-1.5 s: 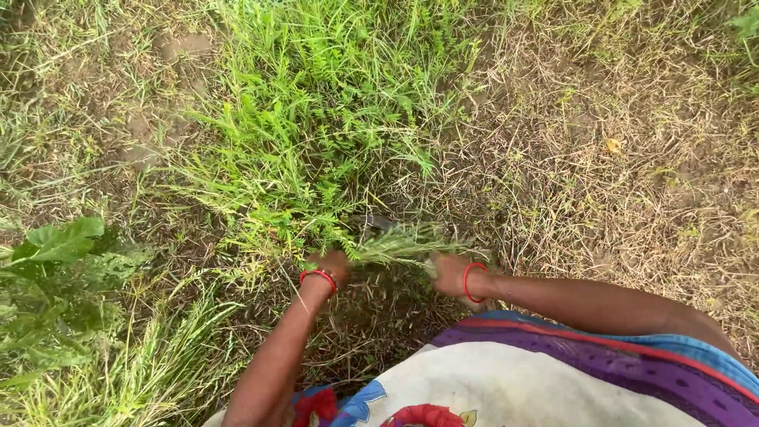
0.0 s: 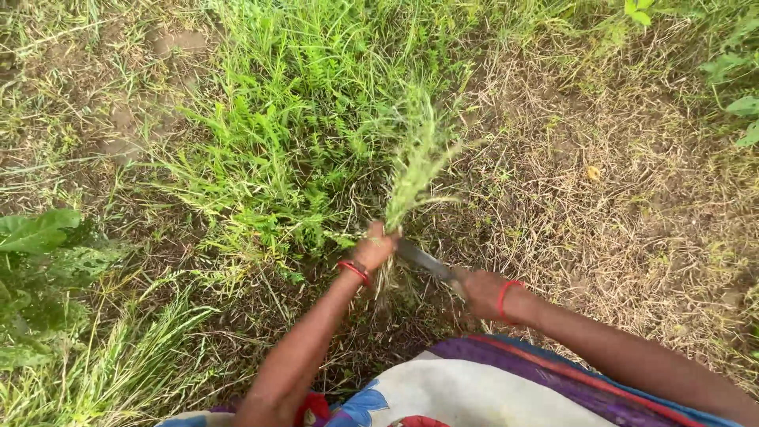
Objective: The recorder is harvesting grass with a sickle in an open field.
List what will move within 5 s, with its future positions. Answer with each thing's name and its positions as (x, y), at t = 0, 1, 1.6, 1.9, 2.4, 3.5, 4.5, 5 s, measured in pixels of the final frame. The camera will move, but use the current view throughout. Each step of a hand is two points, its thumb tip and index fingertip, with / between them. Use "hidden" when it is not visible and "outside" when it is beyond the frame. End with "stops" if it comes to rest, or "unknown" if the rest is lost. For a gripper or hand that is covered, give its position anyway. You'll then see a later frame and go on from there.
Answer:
curved sickle with wooden handle: (436, 269) (432, 241) (455, 260) (433, 245) (370, 227) (417, 282) (357, 233) (363, 266)
bunch of cut green grass: (406, 190) (402, 198) (457, 193) (410, 221) (328, 176) (349, 136) (324, 181) (308, 170)
left hand: (398, 231)/(391, 232) (371, 223)/(359, 207) (441, 234)/(436, 237) (391, 255)/(382, 251) (326, 214)/(305, 215) (364, 173)/(357, 177) (330, 209)/(291, 197) (317, 200)/(309, 201)
right hand: (463, 296)/(463, 289) (455, 272)/(452, 256) (477, 296)/(476, 278) (454, 279)/(449, 258) (387, 259)/(391, 246) (437, 319)/(437, 309) (381, 265)/(380, 250) (381, 306)/(380, 286)

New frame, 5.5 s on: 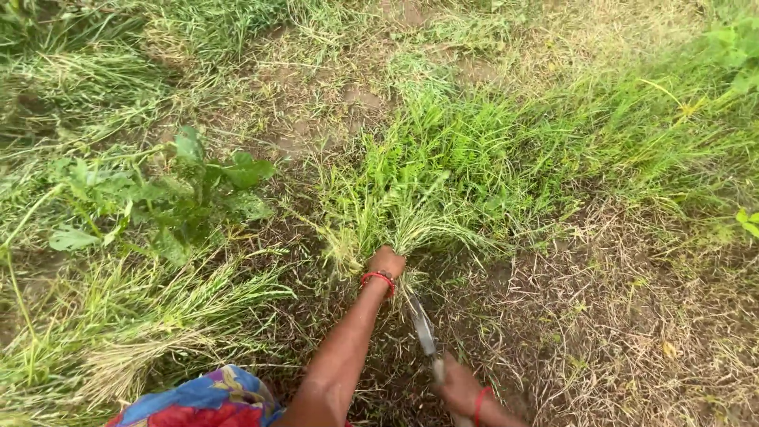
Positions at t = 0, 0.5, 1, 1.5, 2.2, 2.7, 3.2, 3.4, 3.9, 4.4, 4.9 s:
curved sickle with wooden handle: (426, 339) (516, 354) (536, 386) (453, 335) (407, 311) (402, 321) (490, 367) (458, 322) (440, 328) (415, 315) (419, 339)
bunch of cut green grass: (410, 230) (463, 220) (545, 270) (468, 328) (382, 269) (390, 242) (507, 251) (567, 341) (418, 297) (409, 243) (415, 238)
left hand: (397, 259)/(392, 258) (433, 255)/(430, 253) (530, 304)/(514, 301) (434, 344)/(433, 314) (346, 287)/(346, 282) (369, 275)/(366, 265) (469, 296)/(469, 294) (503, 344)/(503, 339) (386, 298)/(384, 294) (374, 273)/(374, 265) (383, 273)/(383, 269)
right hand: (437, 387)/(443, 368) outside/(542, 397) outside (469, 391)/(470, 370) (426, 342)/(425, 333) (418, 363)/(419, 347) (507, 420)/(510, 402) (482, 397)/(487, 380) (440, 357)/(446, 344) (427, 360)/(430, 343) (422, 384)/(427, 369)

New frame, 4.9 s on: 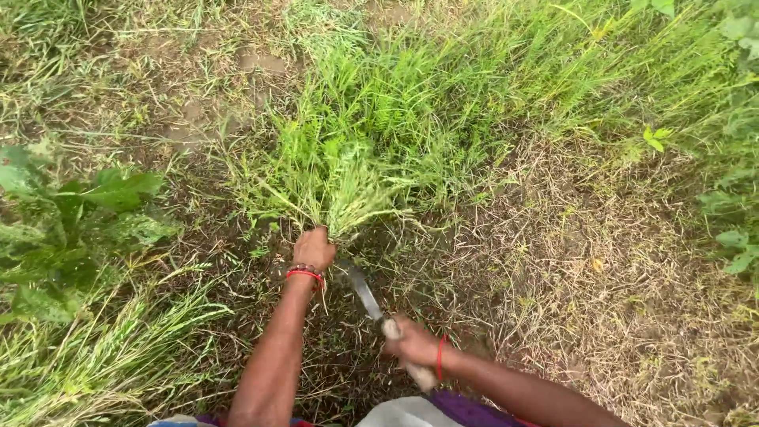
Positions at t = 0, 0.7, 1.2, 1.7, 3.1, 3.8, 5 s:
curved sickle with wooden handle: (371, 306) (379, 301) (420, 328) (371, 289) (376, 280) (402, 292) (453, 279)
bunch of cut green grass: (350, 204) (347, 201) (342, 189) (342, 196) (409, 234) (458, 221) (434, 297)
left hand: (323, 247)/(322, 242) (322, 244)/(320, 244) (328, 233)/(319, 233) (326, 239)/(321, 238) (365, 239)/(371, 227) (411, 245)/(414, 228) (390, 291)/(391, 280)
right hand: (381, 349)/(384, 332) (390, 342)/(394, 323) (435, 367)/(438, 354) (384, 329)/(384, 312) (374, 314)/(382, 302) (406, 332)/(409, 320) (476, 333)/(474, 316)

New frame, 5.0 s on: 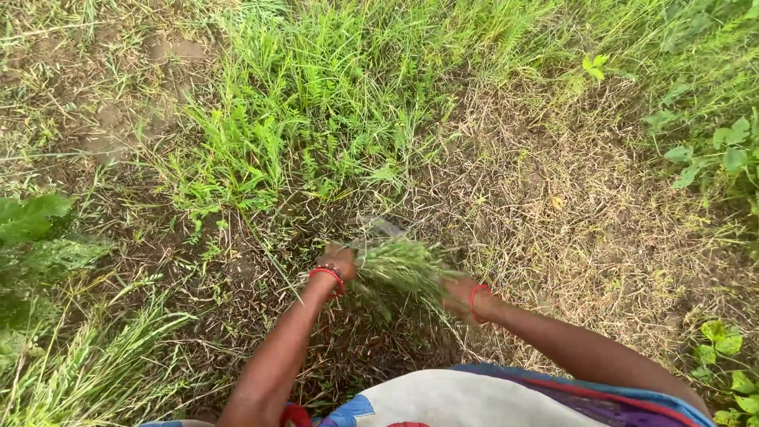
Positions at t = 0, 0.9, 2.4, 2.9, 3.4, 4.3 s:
curved sickle with wooden handle: (409, 246) (471, 252) (412, 265) (332, 257) (261, 249) (329, 220)
bunch of cut green grass: (394, 267) (477, 294) (452, 277) (283, 241) (203, 205) (397, 215)
left hand: (348, 271)/(349, 260) (425, 304)/(445, 261) (388, 286)/(389, 284) (248, 278)/(243, 277) (200, 247)/(185, 248) (353, 244)/(355, 200)
right hand: (439, 293)/(436, 277) (488, 308)/(484, 292) (451, 326)/(461, 316) (349, 287)/(352, 268) (297, 270)/(290, 255) (375, 282)/(380, 261)

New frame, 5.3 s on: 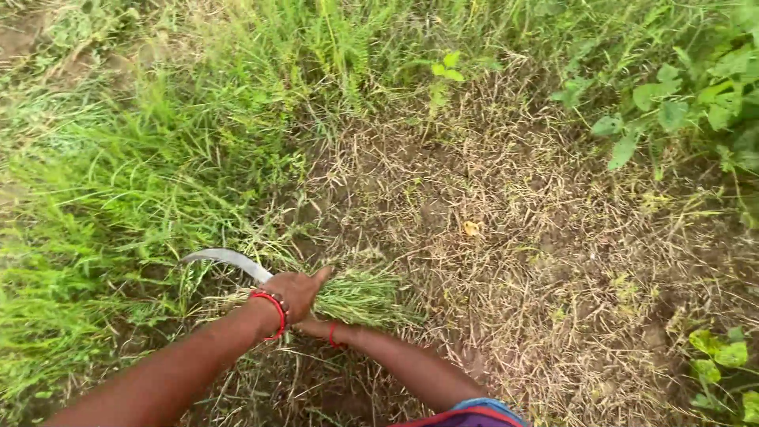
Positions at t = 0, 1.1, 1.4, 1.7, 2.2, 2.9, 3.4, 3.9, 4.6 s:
curved sickle with wooden handle: (256, 272) (383, 293) (379, 272) (336, 393) (271, 294) (313, 332) (276, 340) (317, 307) (252, 351)
bunch of cut green grass: (353, 298) (344, 300) (207, 188) (138, 163) (155, 164) (260, 323) (269, 258) (340, 363) (238, 321)
left hand: (303, 303)/(323, 270) (300, 310)/(316, 293) (209, 237)/(198, 214) (147, 199)/(99, 170) (167, 234)/(166, 211) (222, 345)/(230, 330) (236, 299)/(238, 280) (293, 367)/(302, 345) (205, 322)/(205, 309)
right hand: (282, 326)/(278, 308) (400, 343)/(407, 338) (369, 337)/(374, 331) outside (293, 330)/(299, 316) (325, 375)/(338, 375) (290, 387)/(296, 363) (342, 393)/(350, 380) (262, 379)/(266, 354)

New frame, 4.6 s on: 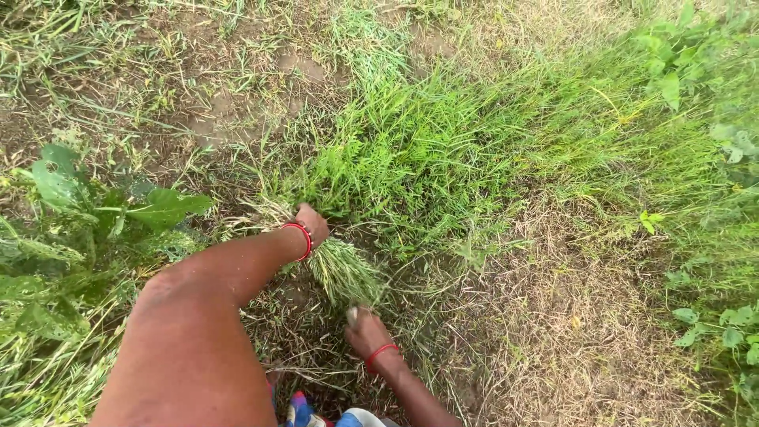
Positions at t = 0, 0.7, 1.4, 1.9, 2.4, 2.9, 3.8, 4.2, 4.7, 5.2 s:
curved sickle with wooden handle: (351, 300) (373, 271) (353, 301) (382, 286) (373, 276) (363, 278) (365, 305) (337, 270) (315, 269) (307, 310)
bunch of cut green grass: (336, 263) (361, 303) (384, 198) (417, 328) (378, 226) (390, 210) (414, 291) (320, 275) (308, 216) (329, 197)
left hand: (313, 245)/(313, 233) (323, 295)/(320, 292) (339, 217)/(340, 205) (371, 320)/(369, 311) (343, 230)/(329, 196) (354, 219)/(351, 215) (359, 294)/(355, 291) (277, 280)/(272, 276) (265, 224)/(257, 224) (284, 217)/(287, 202)
right hand: (350, 329)/(357, 310) (378, 352)/(376, 349) (355, 349)/(359, 336) (369, 361)/(374, 353) (368, 315)/(375, 300) (352, 322)/(362, 311) (353, 365)/(360, 355) (336, 331)/(349, 315) (312, 313)/(321, 300) (307, 359)/(315, 341)

